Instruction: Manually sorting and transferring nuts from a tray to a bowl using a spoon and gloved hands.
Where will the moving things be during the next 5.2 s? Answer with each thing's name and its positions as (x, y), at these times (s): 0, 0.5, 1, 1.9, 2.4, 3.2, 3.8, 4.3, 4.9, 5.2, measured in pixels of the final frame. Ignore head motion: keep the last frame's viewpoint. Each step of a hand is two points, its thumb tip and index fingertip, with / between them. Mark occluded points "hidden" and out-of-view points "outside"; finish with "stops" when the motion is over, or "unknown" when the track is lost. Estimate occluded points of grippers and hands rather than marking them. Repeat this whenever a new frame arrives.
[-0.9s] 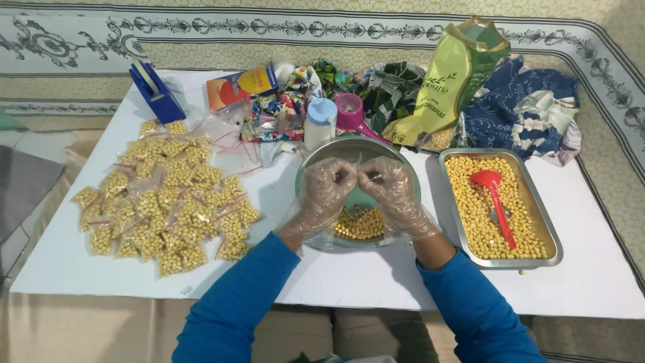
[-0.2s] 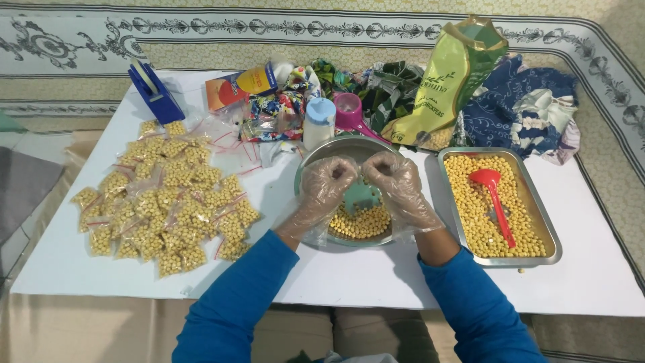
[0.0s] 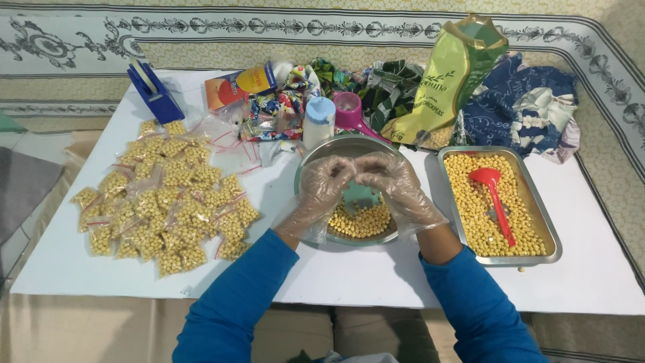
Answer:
small clear zip bag: (356, 173) (361, 175) (371, 174) (347, 176) (340, 171) (355, 185) (353, 181) (351, 189) (353, 181) (355, 182)
left hand: (353, 167)/(350, 168) (362, 177)/(357, 184) (373, 201)/(375, 160) (362, 172)/(347, 151) (355, 164)/(341, 149) (367, 198)/(365, 152) (363, 187)/(355, 150) (361, 204)/(356, 164) (368, 197)/(361, 145) (362, 187)/(362, 143)
right hand: (357, 181)/(357, 165) (366, 175)/(365, 168) (358, 187)/(374, 170) (368, 185)/(373, 170) (352, 236)/(340, 205) (358, 184)/(354, 171) (355, 208)/(360, 182) (371, 203)/(365, 201) (358, 184)/(355, 173) (365, 186)/(360, 183)

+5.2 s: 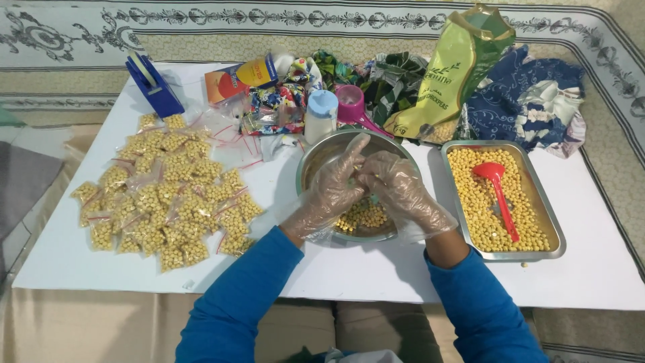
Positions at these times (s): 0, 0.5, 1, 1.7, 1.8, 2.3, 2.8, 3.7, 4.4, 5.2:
small clear zip bag: (357, 175) (347, 166) (342, 165) (361, 181) (362, 181) (361, 182) (358, 176) (358, 178) (359, 184) (355, 176)
left hand: (364, 180)/(364, 136) (357, 166)/(353, 142) (359, 160)/(340, 137) (367, 190)/(365, 176) (365, 194)/(366, 180) (367, 192)/(368, 184) (370, 179)/(366, 148) (364, 190)/(369, 165) (369, 193)/(365, 186) (364, 180)/(362, 150)
right hand: (366, 179)/(361, 176) (375, 160)/(372, 151) (348, 226)/(347, 206) (378, 175)/(373, 165) (379, 175)/(374, 165) (372, 179)/(364, 163) (372, 218)/(370, 179) (373, 175)/(368, 166) (374, 176)/(358, 162) (361, 180)/(357, 170)

